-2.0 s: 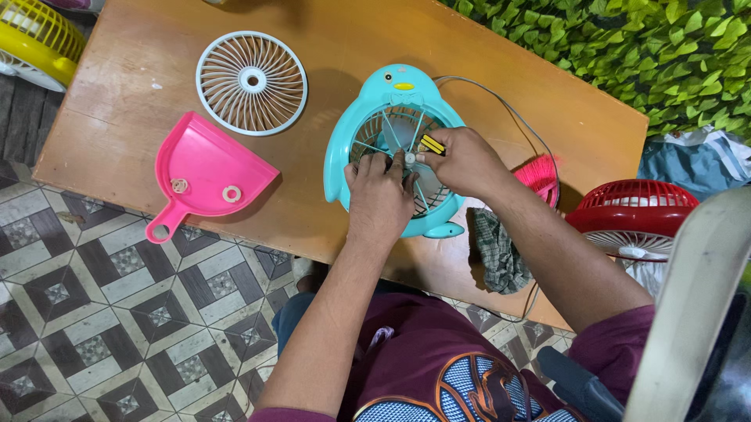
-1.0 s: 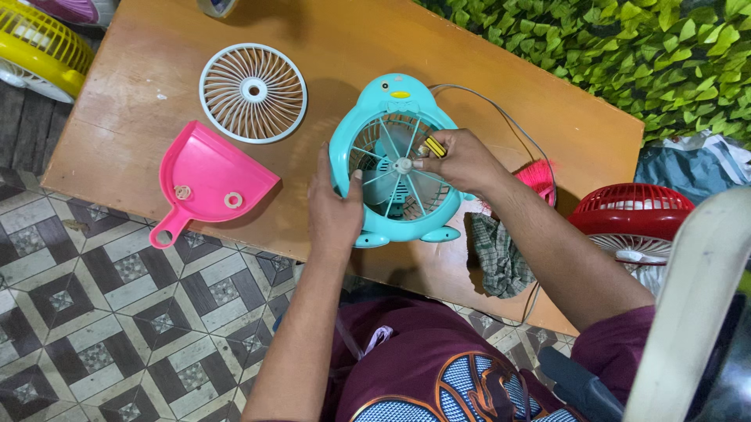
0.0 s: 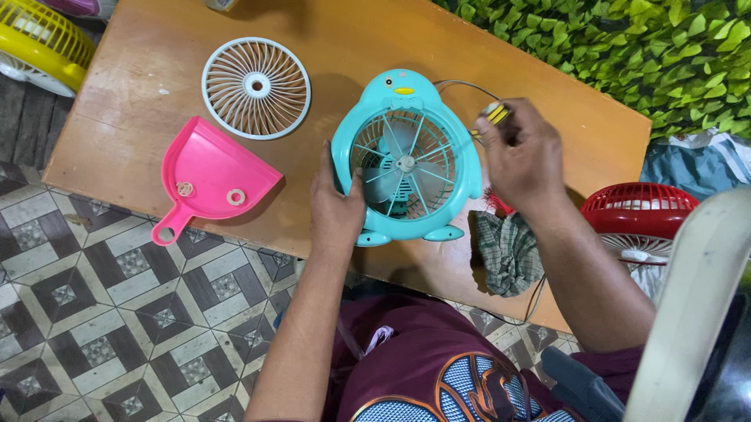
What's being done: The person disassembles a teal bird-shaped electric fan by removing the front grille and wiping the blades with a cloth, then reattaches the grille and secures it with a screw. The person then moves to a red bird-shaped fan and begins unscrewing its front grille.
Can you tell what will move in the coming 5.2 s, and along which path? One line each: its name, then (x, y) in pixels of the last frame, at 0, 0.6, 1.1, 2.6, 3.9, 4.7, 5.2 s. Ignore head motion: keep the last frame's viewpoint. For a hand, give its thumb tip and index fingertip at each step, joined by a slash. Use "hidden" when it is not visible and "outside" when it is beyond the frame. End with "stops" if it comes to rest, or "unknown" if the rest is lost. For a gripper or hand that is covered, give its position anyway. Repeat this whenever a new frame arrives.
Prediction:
yellow and black screwdriver: (489, 121) (457, 129) (449, 152) hidden (470, 225) (476, 229) (476, 229)
left hand: (358, 173)/(324, 139) (358, 171)/(323, 139) (357, 173)/(323, 139) (355, 170)/(319, 137) (204, 219)/(184, 208) (231, 215)/(218, 191) (237, 199)/(237, 190)
right hand: (481, 125)/(490, 119) (453, 127)/(465, 118) (430, 148)/(458, 143) (425, 144)/(457, 146) (471, 236)/(482, 232) stops

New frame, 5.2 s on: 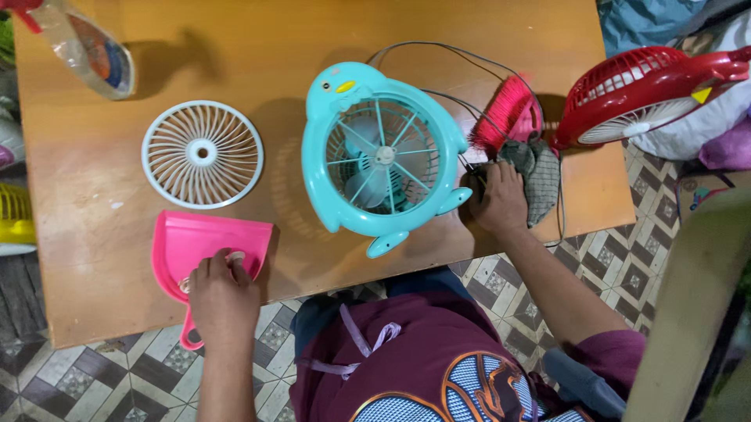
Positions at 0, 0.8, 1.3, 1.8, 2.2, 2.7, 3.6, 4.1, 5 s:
round white fan grille: (203, 154) (202, 153) (210, 133) (472, 191) (448, 171) (418, 182) (430, 196) (453, 183) (420, 202)
grey-green checked cloth: (536, 176) (536, 176) (536, 176) (536, 176) (536, 176) (527, 166) (423, 126) (381, 169) (423, 173)
left hand: (237, 262)/(232, 254) (253, 192)/(203, 141) (208, 171)/(195, 128) (451, 246)/(487, 200) (400, 184)/(403, 160) (365, 179)/(379, 168) (393, 176)/(415, 198) (375, 185)/(404, 216) (375, 185)/(401, 188)
right hand: (470, 183)/(484, 172) (470, 186)/(486, 175) (479, 183)/(493, 174) (531, 179)/(502, 162) (525, 181)/(524, 160) (539, 182)/(551, 170) (463, 178)/(465, 133) (433, 203)/(427, 184) (445, 209)/(445, 183)

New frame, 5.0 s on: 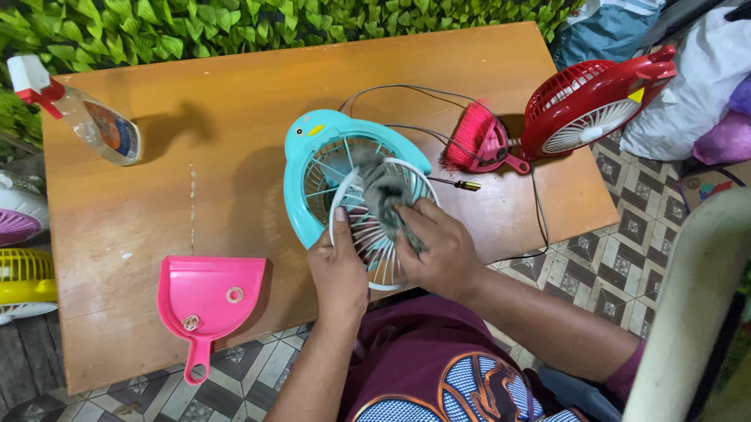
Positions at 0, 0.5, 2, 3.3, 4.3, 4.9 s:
round white fan grille: (383, 223) (375, 216) (391, 251) (319, 301) (368, 206) (387, 183)
grey-green checked cloth: (386, 197) (409, 174) (344, 165) (303, 249) (338, 223) (373, 204)
left hand: (341, 213)/(367, 213) (319, 218)/(349, 213) (346, 218)/(340, 208) (246, 320)/(296, 277) (304, 205)/(344, 191) (319, 181)/(358, 169)
right hand: (408, 226)/(405, 203) (420, 205)/(420, 192) (407, 239)/(397, 203) (326, 261)/(320, 235) (356, 242)/(346, 205) (391, 216)/(387, 195)

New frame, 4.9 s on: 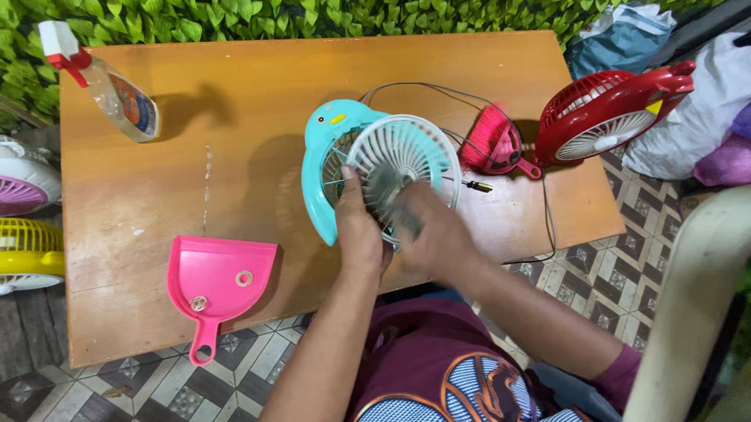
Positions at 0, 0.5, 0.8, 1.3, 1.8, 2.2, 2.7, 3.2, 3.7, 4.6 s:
round white fan grille: (404, 178) (394, 182) (404, 191) (395, 201) (416, 128) (401, 147) (385, 173) (334, 173) (386, 207) (386, 172)
grey-green checked cloth: (391, 196) (431, 165) (387, 192) (411, 160) (372, 109) (411, 82) (433, 126) (511, 162) (505, 202) (505, 202)
left hand: (338, 170)/(375, 162) (346, 182)/(375, 175) (353, 186)/(383, 189) (343, 189)/(379, 192) (347, 117)/(382, 134) (345, 131)/(379, 145) (328, 164)/(363, 169) (262, 176)/(304, 176) (314, 205)/(335, 190) (354, 214)/(325, 189)
right hand: (404, 211)/(403, 190) (435, 170)/(436, 156) (403, 204)/(401, 189) (415, 176)/(417, 166) (394, 124)/(394, 113) (411, 98)/(420, 84) (437, 134)/(436, 123) (520, 164)/(529, 153) (479, 223)/(488, 173) (415, 156)/(434, 134)

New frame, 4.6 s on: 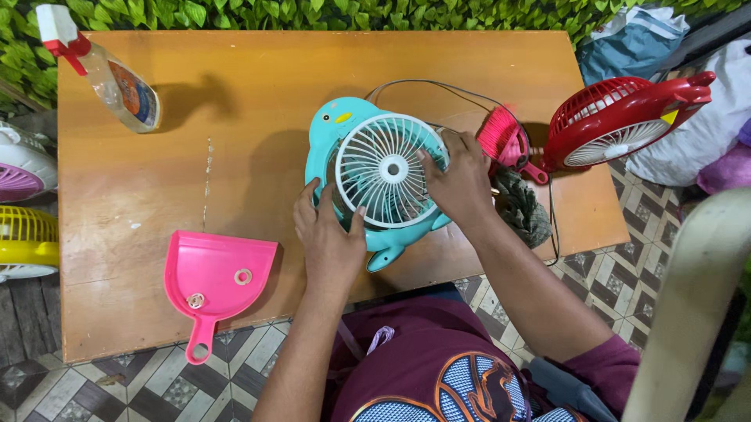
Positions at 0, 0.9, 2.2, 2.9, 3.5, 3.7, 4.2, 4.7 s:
small off-white ring: (243, 277) (243, 277) (243, 277) (243, 277) (243, 277) (244, 274) (245, 268) (396, 186)
left hand: (360, 212)/(330, 187) (384, 203)/(331, 161) (343, 186)/(331, 159) (360, 174)/(314, 150) (339, 183)/(298, 165) (274, 239)/(251, 224) (249, 269)/(237, 262) (391, 184)/(396, 205)
right hand: (422, 154)/(443, 131) (383, 189)/(411, 146) (418, 166)/(417, 149) (396, 171)/(410, 137) (406, 178)/(426, 138) (428, 184)/(437, 156) (436, 188)/(443, 168) (399, 188)/(395, 176)

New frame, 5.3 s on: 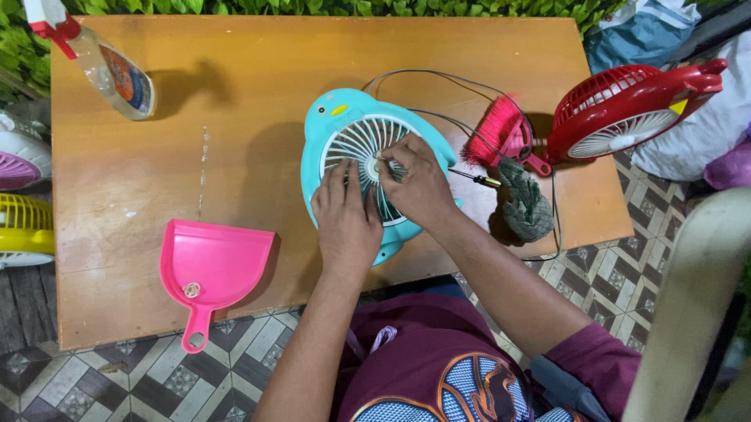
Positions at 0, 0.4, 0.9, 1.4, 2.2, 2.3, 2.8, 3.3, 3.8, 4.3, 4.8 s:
yellow and black screwdriver: (480, 179) (480, 179) (480, 179) (480, 179) (480, 179) (480, 179) (477, 179) (477, 174) (497, 163) (495, 156) (489, 159)
small round off-white cap: (191, 290) (191, 290) (191, 290) (191, 290) (191, 290) (191, 290) (193, 287) (355, 210) (382, 152) (386, 161) (381, 165)
left hand: (371, 193)/(354, 165) (374, 195)/(356, 165) (371, 193)/(354, 162) (371, 191)/(354, 161) (171, 304)/(154, 290) (175, 299)/(156, 288) (200, 283)/(190, 283) (353, 210)/(353, 201) (381, 162)/(377, 147) (385, 172)/(381, 156) (378, 175)/(377, 160)
right hand: (380, 169)/(383, 161) (383, 172)/(388, 161) (373, 176)/(383, 148) (371, 178)/(386, 164) (489, 193)/(503, 180) (482, 198)/(496, 184) (477, 197)/(489, 186) (477, 198)/(489, 187) (478, 202)/(488, 181) (473, 206)/(480, 181) (477, 201)/(483, 176)

